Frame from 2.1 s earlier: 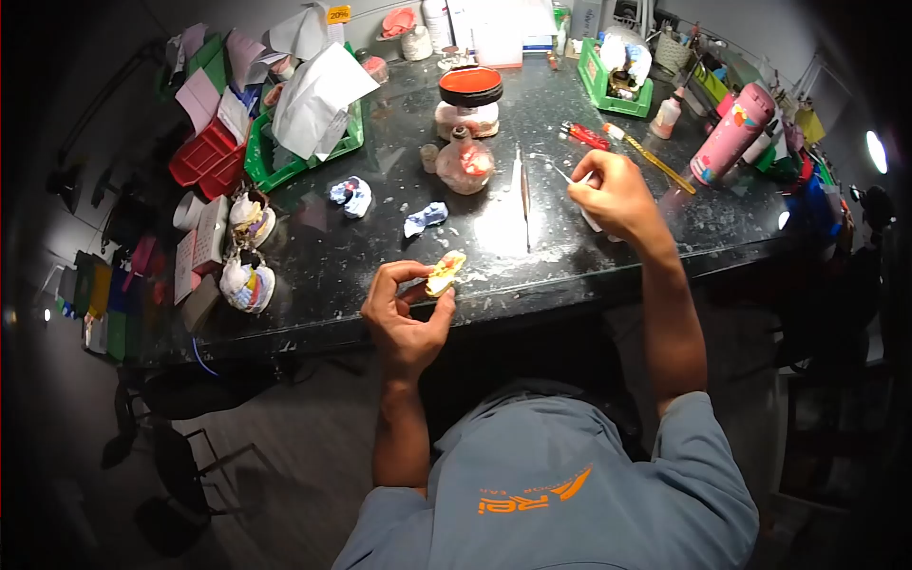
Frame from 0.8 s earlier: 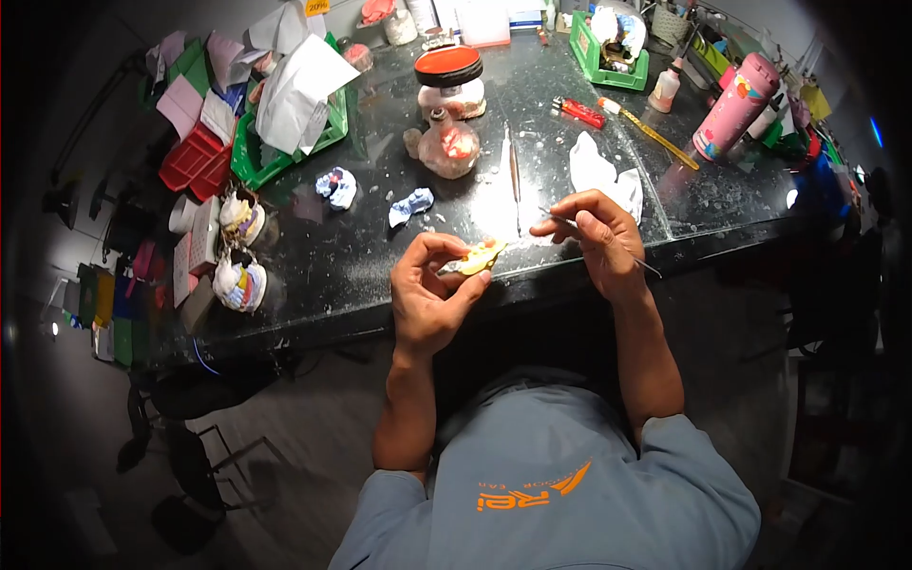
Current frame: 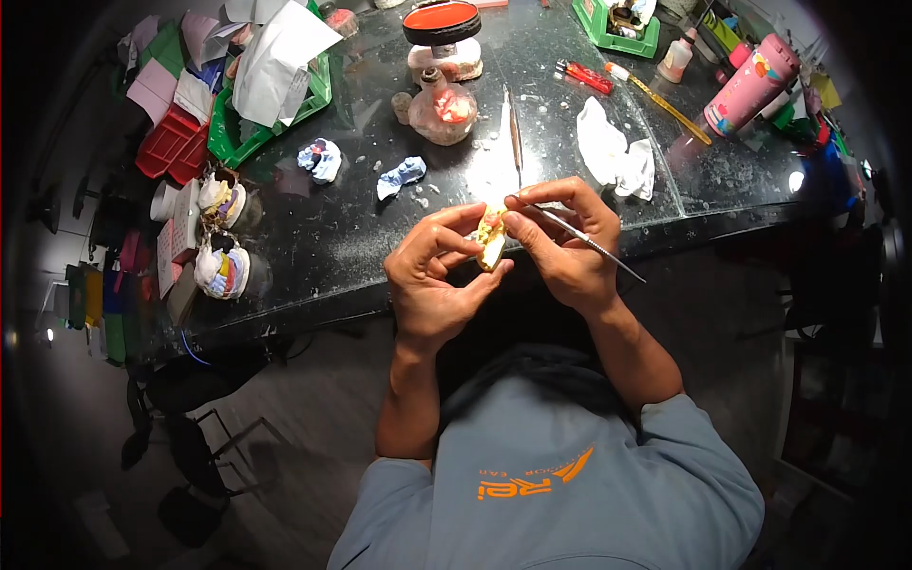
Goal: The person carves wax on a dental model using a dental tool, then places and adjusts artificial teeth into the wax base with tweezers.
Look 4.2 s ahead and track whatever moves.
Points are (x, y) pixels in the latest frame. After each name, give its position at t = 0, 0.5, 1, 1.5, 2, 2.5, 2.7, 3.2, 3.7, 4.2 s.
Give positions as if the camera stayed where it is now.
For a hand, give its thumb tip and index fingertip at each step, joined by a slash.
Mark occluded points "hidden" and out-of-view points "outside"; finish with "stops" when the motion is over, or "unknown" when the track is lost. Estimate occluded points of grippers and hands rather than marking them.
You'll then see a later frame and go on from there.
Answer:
yellow dental model with pink wax: (492, 238) (488, 228) (376, 96) (397, 147) (430, 174) (439, 180) (436, 178) (441, 182) (445, 193) (445, 196)
silver metal wax carver: (577, 235) (581, 222) (501, 133) (468, 131) (506, 150) (517, 165) (517, 188) (520, 163) (525, 181) (528, 173)
left hand: (506, 267)/(476, 249) (501, 269)/(469, 219) (397, 120)/(369, 66) (426, 175)/(387, 116) (454, 206)/(424, 143) (454, 210)/(442, 146) (447, 207)/(439, 142) (454, 209)/(446, 145) (460, 218)/(453, 158) (456, 222)/(454, 165)
right hand: (511, 216)/(522, 197) (511, 200)/(515, 193) (447, 140)/(469, 84) (433, 138)/(455, 87) (474, 158)/(472, 143) (479, 173)/(481, 162) (481, 202)/(471, 182) (483, 169)/(485, 157) (482, 179)/(495, 175) (486, 170)/(487, 166)

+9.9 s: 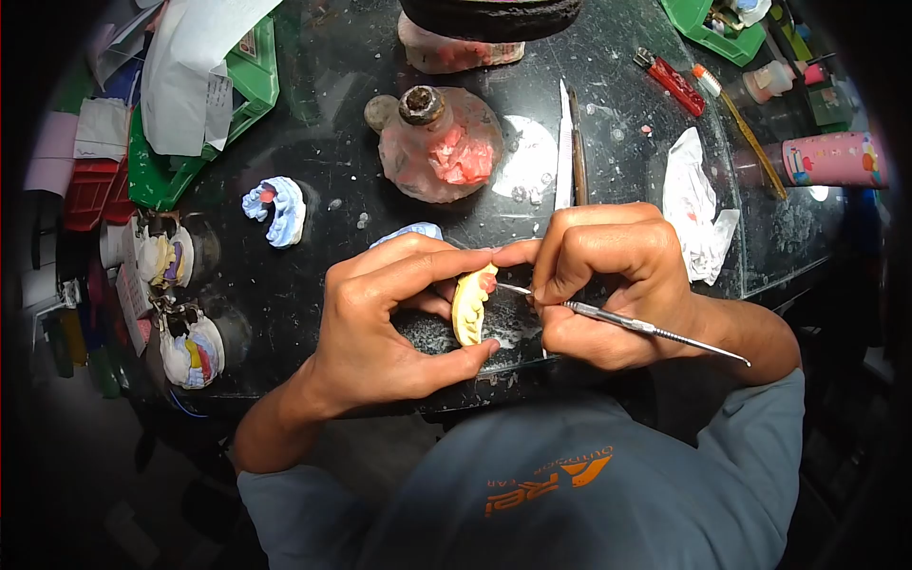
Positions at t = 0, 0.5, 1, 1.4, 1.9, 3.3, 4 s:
silver metal wax carver: (621, 321) (618, 323) (618, 328) (617, 326) (632, 316) (585, 189) (584, 193)
left hand: (483, 340)/(492, 254) (481, 339)/(492, 251) (482, 339)/(493, 255) (483, 339)/(498, 256) (489, 341)/(494, 253) (489, 361)/(497, 270) (494, 354)/(502, 271)
right hand: (548, 317)/(574, 304) (544, 313)/(573, 305) (545, 312)/(568, 304) (544, 309)/(567, 303) (558, 296)/(573, 295) (519, 259)/(525, 265) (518, 261)/(520, 265)

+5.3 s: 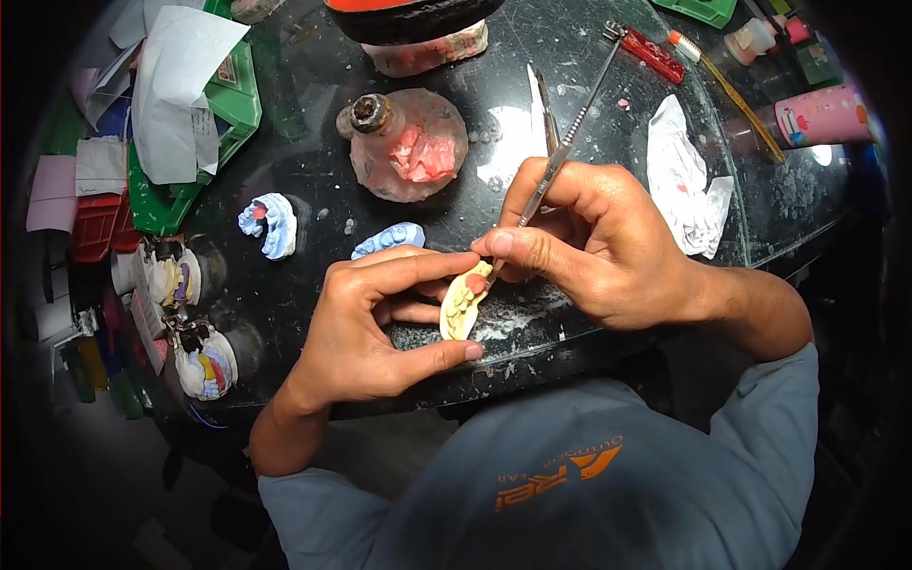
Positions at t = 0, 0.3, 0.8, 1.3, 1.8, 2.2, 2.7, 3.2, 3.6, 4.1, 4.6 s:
silver metal wax carver: (557, 160) (560, 160) (556, 171) (555, 177) (556, 178) (569, 148) (607, 210) (614, 233) stops
left hand: (474, 349)/(480, 257) (466, 353)/(476, 258) (471, 355)/(477, 262) (473, 355)/(479, 262) (474, 353)/(478, 264) (471, 357)/(474, 255) (470, 357)/(466, 252) (467, 359)/(460, 254) stops
right hand: (491, 239)/(502, 245) (493, 238)/(508, 247) (490, 250)/(503, 254) (488, 257)/(503, 263) (491, 257)/(505, 264) (501, 212)/(510, 217) (496, 264)/(522, 248) (494, 271)/(521, 268) (490, 272)/(521, 269) (490, 278)/(525, 276) (489, 277)/(525, 275)

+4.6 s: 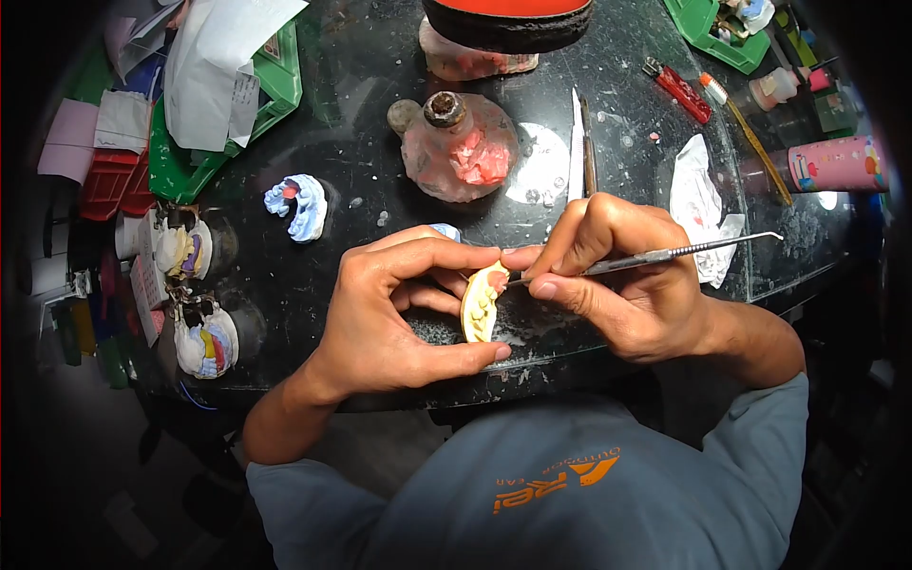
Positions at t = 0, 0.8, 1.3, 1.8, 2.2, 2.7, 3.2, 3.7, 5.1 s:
yellow dental model with pink wax: (482, 302) (463, 272) (465, 275) (466, 285) (490, 308) (489, 297) (457, 351) (432, 351) (417, 350)
silver metal wax carver: (641, 258) (669, 281) (703, 192) (643, 187) stops
left hand: (494, 353)/(498, 257) (486, 310)/(477, 223) (486, 319)/(484, 229) (494, 328)/(481, 234) (503, 342)/(503, 273) (510, 345)/(504, 276) (487, 372)/(461, 320) (467, 372)/(426, 313) (458, 367)/(404, 316)
right hand: (533, 281)/(564, 284) (546, 293)/(572, 294) (622, 150)/(637, 141) (648, 159)/(646, 151) (573, 377)/(565, 413) outside unknown

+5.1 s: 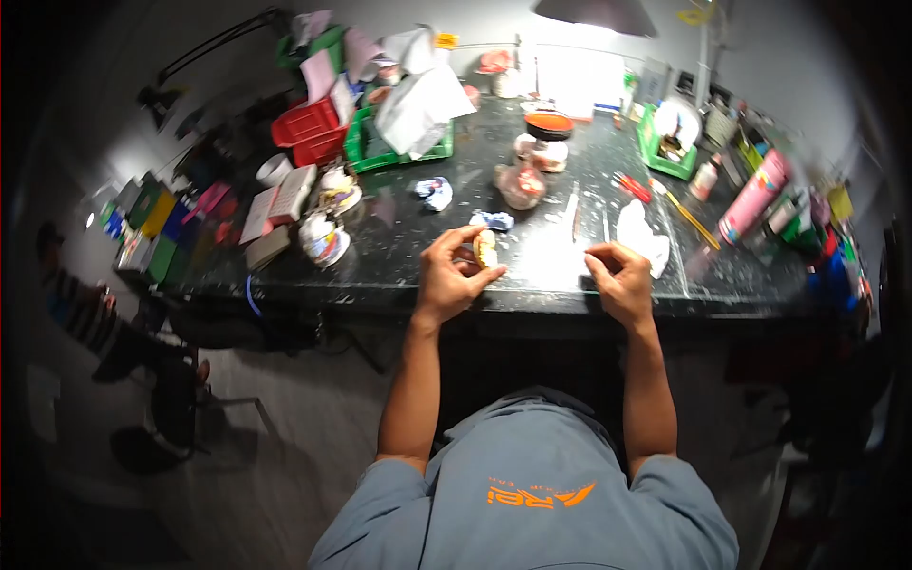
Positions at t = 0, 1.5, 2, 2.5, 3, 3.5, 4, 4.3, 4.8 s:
wooden-handled wax knife: (576, 221) (576, 221) (576, 221) (576, 221) (576, 221) (576, 221) (577, 229) (582, 230) (606, 250)
right hand: (592, 261)/(590, 256) (591, 262)/(589, 255) (592, 260)/(589, 254) (538, 272)/(534, 258) (531, 287)/(530, 277) (585, 230)/(582, 223) (578, 217)/(583, 215) (578, 217)/(575, 212) (596, 220)/(587, 220)

